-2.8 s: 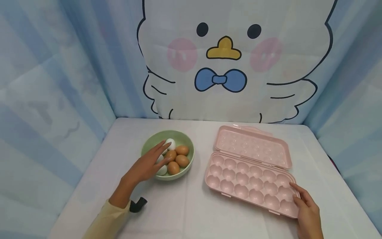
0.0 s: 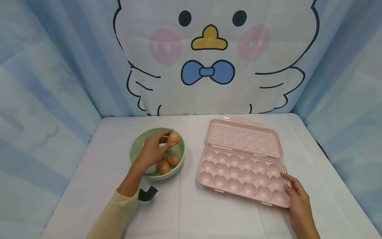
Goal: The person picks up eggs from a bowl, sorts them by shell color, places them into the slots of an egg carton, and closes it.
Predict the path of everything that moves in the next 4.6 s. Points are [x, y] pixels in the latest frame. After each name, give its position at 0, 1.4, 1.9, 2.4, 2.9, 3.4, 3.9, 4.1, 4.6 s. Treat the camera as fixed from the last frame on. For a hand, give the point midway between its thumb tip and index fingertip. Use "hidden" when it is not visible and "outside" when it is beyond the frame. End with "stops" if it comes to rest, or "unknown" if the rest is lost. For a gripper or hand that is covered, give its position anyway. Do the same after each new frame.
brown egg: [174, 138] [210, 150] [212, 152] stops
left hand: [176, 137] [212, 149] [214, 151] [213, 152] [214, 151] [212, 151] [210, 149] [201, 147] [173, 152]

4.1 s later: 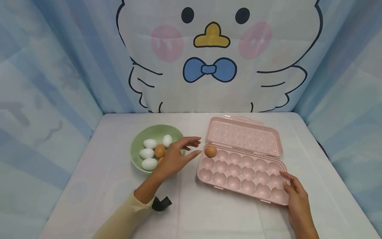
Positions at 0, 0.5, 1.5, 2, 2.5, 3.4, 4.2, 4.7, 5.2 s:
brown egg: [173, 156] [173, 156] [173, 156] [174, 156] [175, 154] [174, 143] [189, 144] [197, 142] [213, 145]
left hand: [202, 145] [174, 149] [165, 153] [175, 155] [178, 154] [177, 144] [192, 143] [201, 142] [216, 144]

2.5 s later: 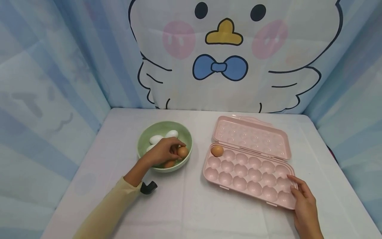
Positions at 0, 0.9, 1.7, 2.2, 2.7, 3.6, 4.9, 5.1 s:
brown egg: [182, 152] [181, 141] [197, 142] [205, 141] [221, 144] [230, 152] [230, 155] [230, 156]
left hand: [185, 152] [184, 141] [200, 142] [209, 141] [224, 144] [233, 152] stops

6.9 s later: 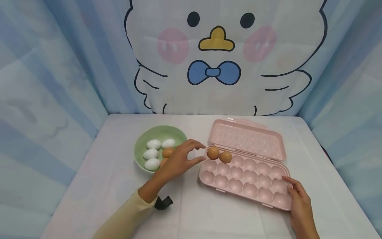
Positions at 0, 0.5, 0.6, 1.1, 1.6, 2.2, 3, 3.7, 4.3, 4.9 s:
brown egg: [168, 153] [168, 153] [168, 153] [168, 153] [168, 153] [171, 151] [170, 153] [168, 144] [176, 141] [194, 143]
left hand: [207, 153] [176, 154] [172, 153] [165, 151] [172, 150] [172, 150] [173, 152] [172, 144] [181, 141] [198, 144]

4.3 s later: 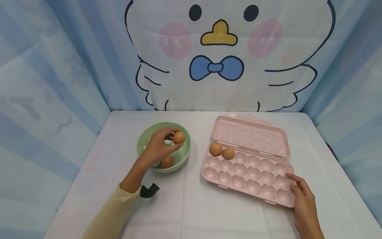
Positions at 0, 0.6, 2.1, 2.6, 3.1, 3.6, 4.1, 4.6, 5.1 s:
brown egg: [178, 138] [196, 140] [240, 152] [242, 156] stops
left hand: [183, 138] [200, 141] [243, 154] [245, 156] [244, 157] [244, 156] [245, 156] [216, 146] [177, 151]

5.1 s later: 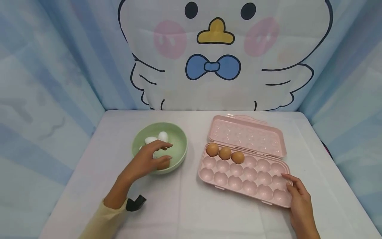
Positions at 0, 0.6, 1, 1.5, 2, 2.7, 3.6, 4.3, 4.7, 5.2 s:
brown egg: [164, 164] [164, 164] [164, 163] [165, 161] [166, 152] [191, 144] [240, 153] [253, 161] stops
left hand: [173, 152] [160, 156] [166, 159] [168, 160] [170, 152] [195, 144] [244, 154] [256, 162] stops

